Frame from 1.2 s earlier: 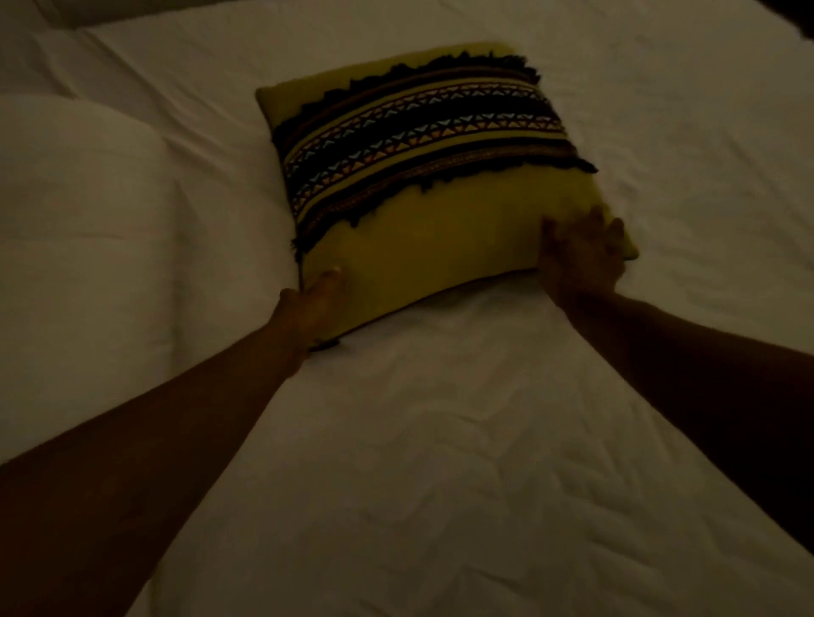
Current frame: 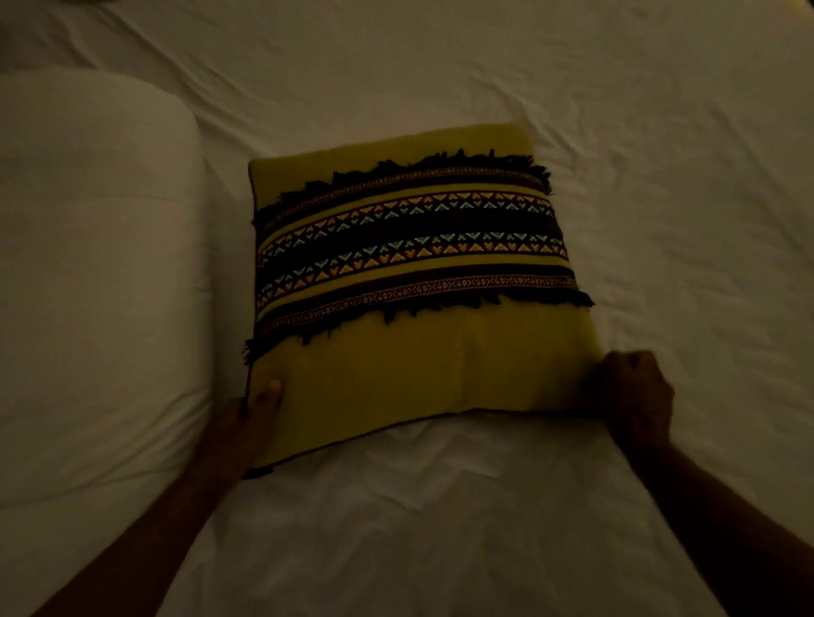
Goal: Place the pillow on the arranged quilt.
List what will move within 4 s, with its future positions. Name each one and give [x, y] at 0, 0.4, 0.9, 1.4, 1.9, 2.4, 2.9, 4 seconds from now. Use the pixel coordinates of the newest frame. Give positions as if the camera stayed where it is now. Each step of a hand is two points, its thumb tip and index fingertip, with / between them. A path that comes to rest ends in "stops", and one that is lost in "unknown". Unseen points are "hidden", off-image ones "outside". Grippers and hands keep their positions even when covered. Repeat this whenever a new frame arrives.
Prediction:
yellow pillow with black patterned band: [417, 282] [415, 279] [420, 287] [323, 287] outside outside outside outside
left hand: [278, 374]/[288, 392] [271, 236]/[290, 265] [275, 239]/[276, 276] [107, 221]/[122, 273] outside outside outside outside
right hand: [609, 352]/[611, 362] [557, 200]/[552, 246] [548, 214]/[554, 247] [510, 187]/[513, 230] [145, 193]/[195, 243] outside/[42, 218] outside outside

